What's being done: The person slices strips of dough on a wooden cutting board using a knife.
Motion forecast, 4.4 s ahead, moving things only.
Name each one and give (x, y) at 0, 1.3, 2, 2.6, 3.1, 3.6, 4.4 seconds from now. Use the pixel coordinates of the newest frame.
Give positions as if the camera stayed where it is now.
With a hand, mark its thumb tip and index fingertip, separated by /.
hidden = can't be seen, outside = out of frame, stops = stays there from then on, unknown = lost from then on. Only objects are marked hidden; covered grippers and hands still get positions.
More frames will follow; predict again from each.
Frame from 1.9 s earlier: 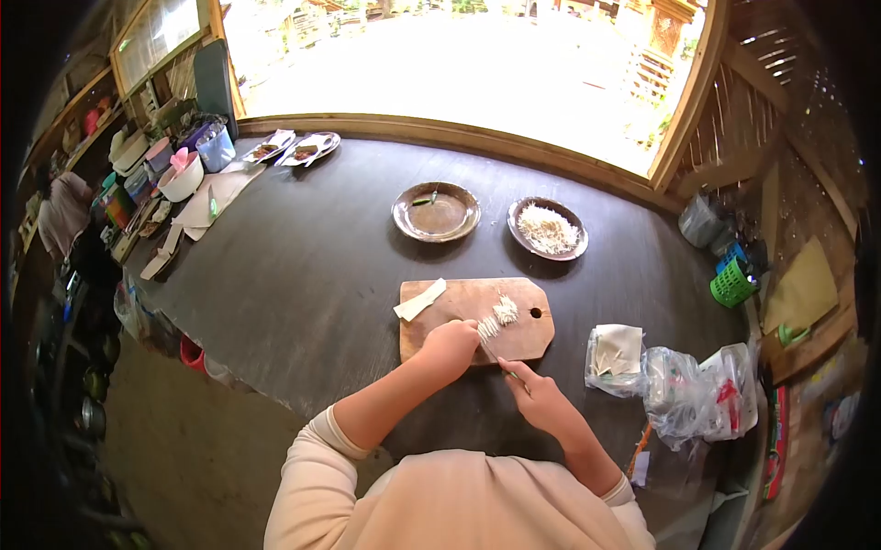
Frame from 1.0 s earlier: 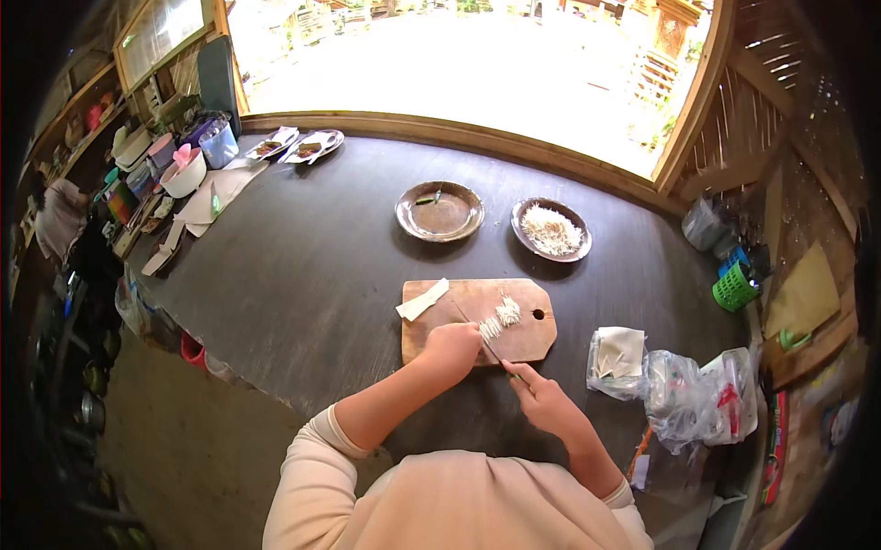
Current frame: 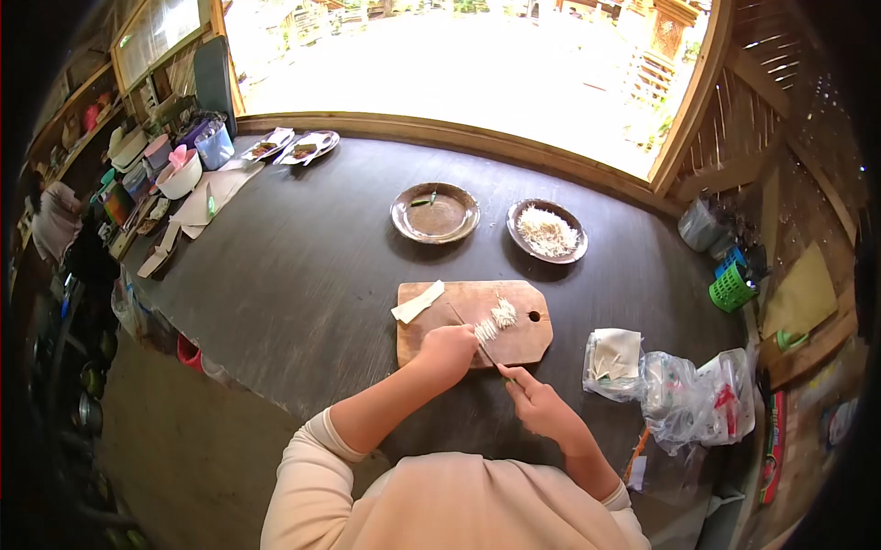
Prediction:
right hand: (509, 385)/(503, 370) (509, 383)/(502, 362) (504, 377)/(497, 356) (504, 374)/(498, 352) (505, 376)/(498, 356) (505, 381)/(498, 359) (498, 372)/(493, 350)

